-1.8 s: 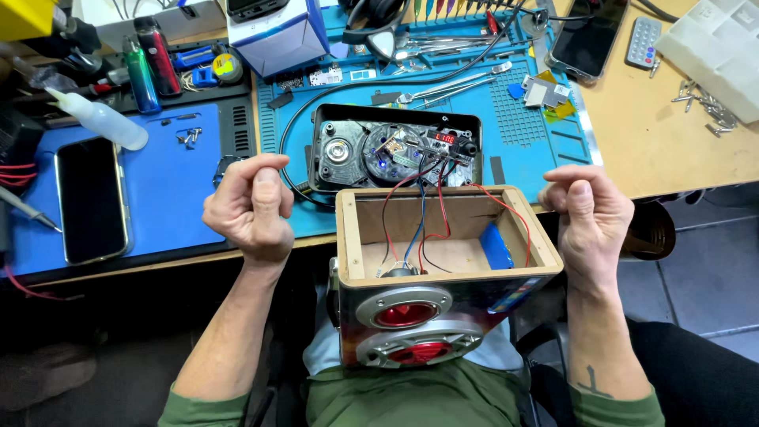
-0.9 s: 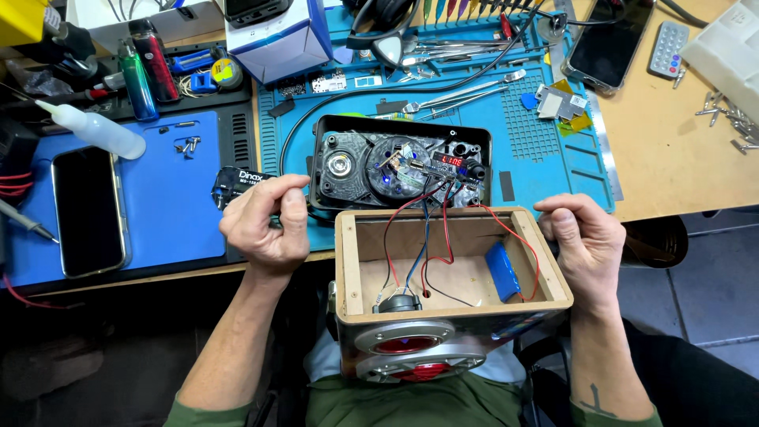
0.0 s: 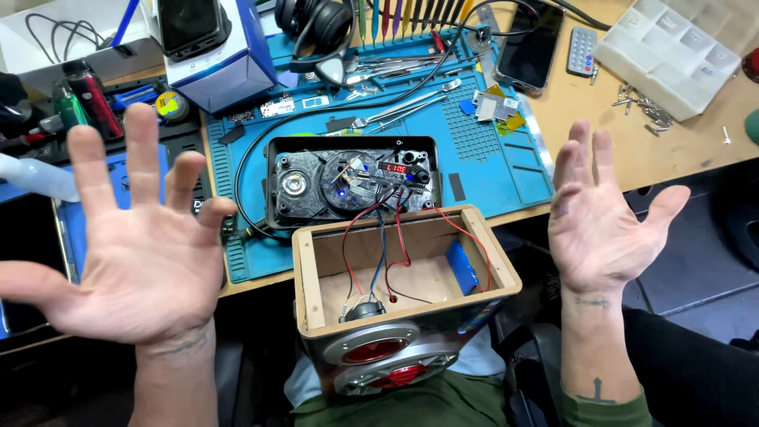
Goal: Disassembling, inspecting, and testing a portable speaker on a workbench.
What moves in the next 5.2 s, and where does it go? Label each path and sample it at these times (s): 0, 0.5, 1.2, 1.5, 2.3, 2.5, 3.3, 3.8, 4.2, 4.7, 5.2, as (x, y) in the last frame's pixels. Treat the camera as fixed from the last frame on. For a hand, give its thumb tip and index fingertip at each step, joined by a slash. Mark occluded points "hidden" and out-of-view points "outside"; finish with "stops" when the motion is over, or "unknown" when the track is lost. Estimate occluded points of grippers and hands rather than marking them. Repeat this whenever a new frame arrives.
black speaker top panel with blue-lit knob: (352, 180) (352, 180) (352, 180) (352, 180) (345, 176) (340, 173) (300, 167) (304, 157) (311, 156) (316, 164) (295, 160)
small circuit board with red LED display: (398, 174) (398, 174) (398, 174) (398, 174) (399, 173) (396, 186) (388, 201) (381, 182) (390, 179) (410, 175) (399, 186)
open wooden speaker cabinet: (401, 299) (401, 299) (401, 299) (401, 299) (406, 310) (401, 320) (401, 319) stops
left hand: (3, 263)/(95, 127) (231, 198)/(262, 210) (251, 186)/(265, 196) (275, 183)/(250, 167) (269, 182)/(258, 158) (254, 177)/(246, 151) (198, 199)/(164, 161) (216, 185)/(189, 152) (230, 185)/(199, 152) (237, 190)/(207, 156) (215, 222)/(171, 201)
right hand: (685, 186)/(608, 133) (521, 202)/(501, 171) (487, 196)/(480, 181) (486, 196)/(474, 184) (488, 260)/(450, 206) (486, 274)/(439, 216) (488, 268)/(438, 216) (462, 235)/(431, 179) (405, 204)/(387, 158) (419, 204)/(410, 159) (415, 214)/(395, 169)

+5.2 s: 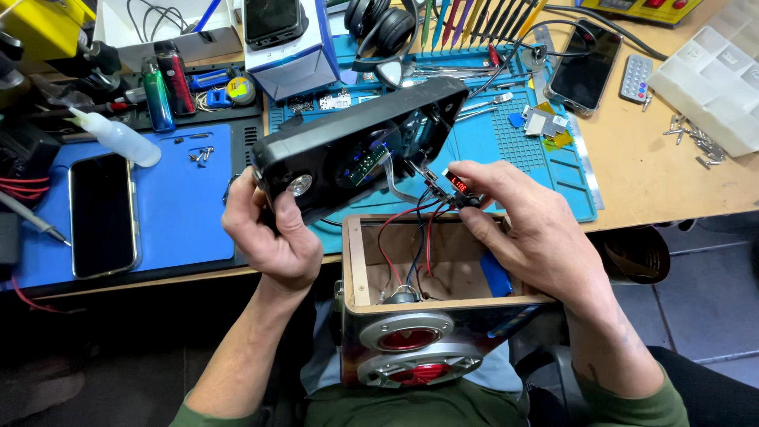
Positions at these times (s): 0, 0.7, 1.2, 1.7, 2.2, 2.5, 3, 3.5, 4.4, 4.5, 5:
black speaker top panel with blue-lit knob: (362, 148) (334, 204) (311, 210) (316, 256) (349, 301) (385, 334) (433, 317) (443, 302) (438, 294) (438, 288) (444, 286)
small circuit board with red LED display: (448, 186) (442, 243) (417, 234) (405, 247) (427, 271) (434, 281) (430, 285) (458, 255) (464, 279) (465, 277) (480, 275)
left hand: (282, 196)/(247, 172) (255, 271)/(223, 236) (260, 313)/(209, 243) (247, 331)/(300, 249) outside/(326, 254) outside/(341, 299) (408, 424)/(358, 339) (423, 402)/(382, 332) (390, 383)/(366, 311) (387, 379)/(365, 309) (382, 370)/(372, 302)
right hand: (467, 212)/(454, 167) (468, 262)/(454, 227) (454, 251)/(431, 217) (444, 264)/(422, 233) (470, 299)/(460, 258) (477, 317)/(479, 273) (481, 297)/(495, 274) (497, 286)/(490, 210) (489, 257)/(453, 221) (491, 255)/(457, 217) (481, 242)/(446, 204)

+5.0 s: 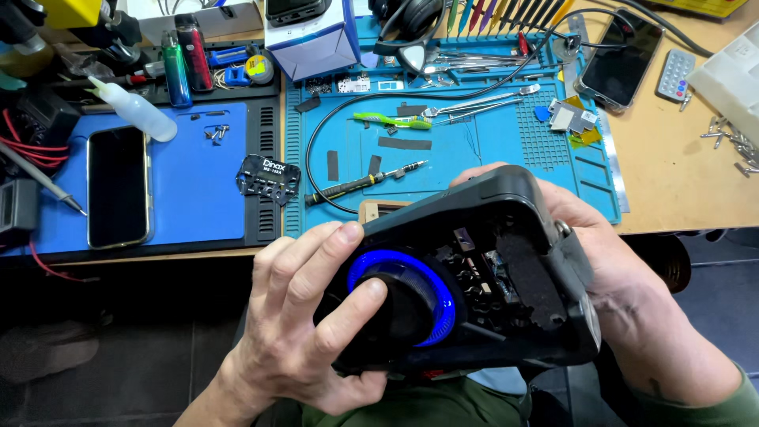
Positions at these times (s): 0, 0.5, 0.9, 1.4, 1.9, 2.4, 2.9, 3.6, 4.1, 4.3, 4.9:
black speaker top panel with blue-lit knob: (451, 279) (449, 272) (463, 253) (452, 247) (439, 247) (447, 257) (446, 255) (449, 251) (456, 248) (456, 249) (471, 288)
small circuit board with red LED display: (489, 270) (499, 253) (515, 235) (500, 232) (497, 234) (503, 248) (500, 248) (501, 248) (516, 247) (518, 246) (516, 268)
left hand: (381, 360)/(376, 289) (374, 348)/(388, 283) (381, 322)/(423, 253) (379, 318)/(437, 254) (366, 319)/(434, 269) (368, 316)/(439, 279) (368, 317)/(434, 283) (374, 322)/(442, 280) (381, 318)/(447, 273) (385, 315)/(452, 270) (485, 280)/(470, 212)
right hand: (493, 235)/(458, 194) (501, 196)/(470, 178) (516, 183)/(491, 166) (521, 203)/(500, 180) (586, 251)/(524, 218) (580, 268)/(534, 253) (597, 255)/(526, 242) (643, 199)/(510, 229) (543, 284)/(508, 264) (546, 277)/(513, 262) (567, 286)/(522, 249)

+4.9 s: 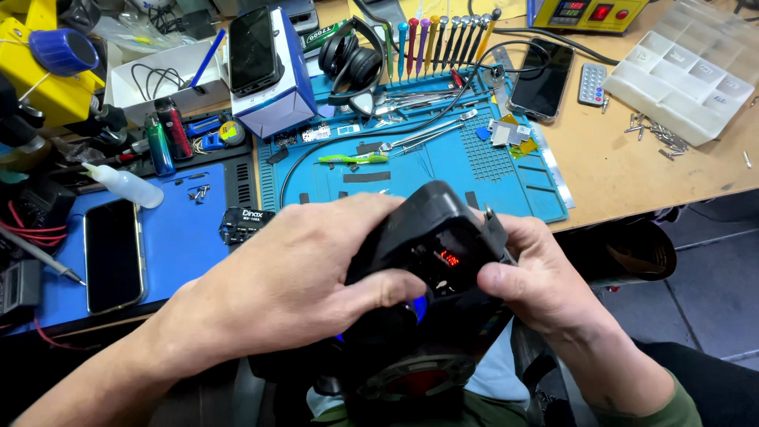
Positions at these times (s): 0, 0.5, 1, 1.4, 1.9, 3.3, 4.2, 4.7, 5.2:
black speaker top panel with blue-lit knob: (409, 285) (440, 311) (426, 321) (428, 318) (427, 321) (425, 319) (422, 313) (424, 310) (421, 316)
small circuit board with red LED display: (444, 262) (450, 277) (432, 287) (433, 287) (440, 293) (433, 288) (430, 270) (426, 263) (422, 267)
left hand: (413, 275)/(399, 221) (427, 294)/(433, 253) (414, 289)/(421, 258) (421, 286)/(419, 270) (421, 295)/(420, 275) (416, 287)/(423, 258) (413, 259)/(414, 263) (410, 249)/(399, 252) (396, 250)/(382, 259)
right hand: (483, 269)/(456, 247) (529, 282)/(453, 234) (493, 279)/(436, 254) (455, 290)/(440, 260) (444, 287)/(443, 251) (449, 287)/(452, 235) (460, 245)/(449, 205) (475, 248)/(479, 192) (433, 376)/(453, 333)

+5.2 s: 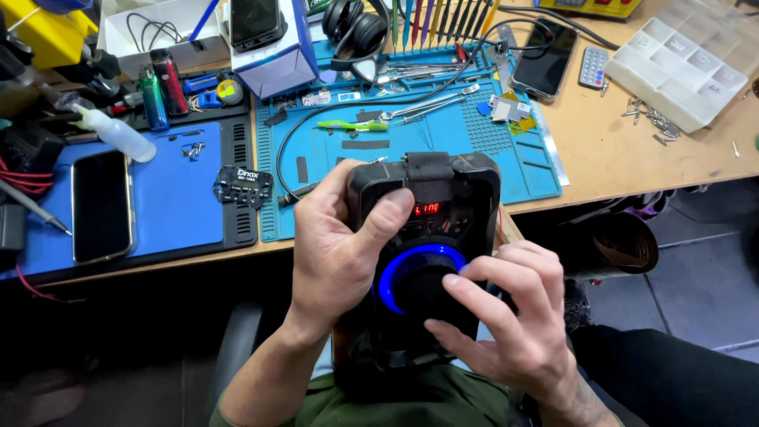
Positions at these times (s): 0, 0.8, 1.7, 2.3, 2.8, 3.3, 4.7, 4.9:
black speaker top panel with blue-lit knob: (423, 261) (424, 279) (411, 284) (410, 282) (414, 278) (412, 276) (409, 279) (405, 290)
small circuit board with red LED display: (427, 213) (430, 244) (417, 253) (414, 250) (422, 234) (419, 236) (415, 249) (412, 246)
left hand: (403, 194)/(388, 206) (395, 240)/(386, 221) (407, 246)/(383, 215) (384, 248)/(369, 217) (388, 267)/(368, 182) (386, 251)/(370, 235) (377, 251)/(380, 246) (374, 246)/(370, 254)
right hand: (430, 324)/(453, 282) (410, 320)/(435, 290) (395, 325)/(396, 311) (398, 318)/(422, 296) (401, 320)/(433, 269) (391, 319)/(412, 285) (403, 315)/(426, 279) (412, 339)/(453, 269)

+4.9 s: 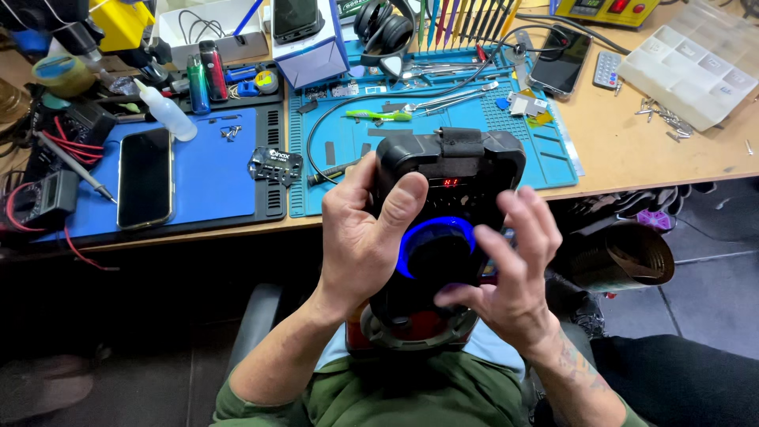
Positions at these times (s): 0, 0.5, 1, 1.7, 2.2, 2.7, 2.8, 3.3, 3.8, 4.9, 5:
black speaker top panel with blue-lit knob: (441, 228) (448, 227) (459, 223) (460, 219) (460, 222) (451, 224) (452, 225) (454, 228) stops
small circuit board with red LED display: (449, 186) (450, 185) (463, 180) (465, 175) (465, 178) (457, 176) (455, 176) (459, 178) (458, 176) (461, 182) (460, 183)
black Dinax faceplate: (276, 166) (276, 166) (276, 166) (284, 164) (277, 144) (482, 177) (484, 176) (484, 177) (477, 174) (466, 179) (465, 179)
left hand: (417, 180)/(408, 200) (416, 182)/(413, 194) (338, 163)/(347, 134) (272, 164)/(253, 159) (256, 147)/(250, 154) (447, 179)/(433, 186) (443, 175)/(429, 185) (442, 168)/(428, 182) (438, 166)/(426, 184) (433, 202)/(401, 136) (437, 205)/(405, 135)
right hand: (439, 296)/(481, 225) (510, 157)/(468, 137) (527, 148)/(484, 133) (532, 145)/(502, 116) (525, 148)/(485, 125) (533, 145)/(468, 138) (530, 146)/(469, 137) (529, 150)/(474, 130) (535, 152)/(481, 131) (455, 202)/(469, 144) (455, 202)/(471, 147)

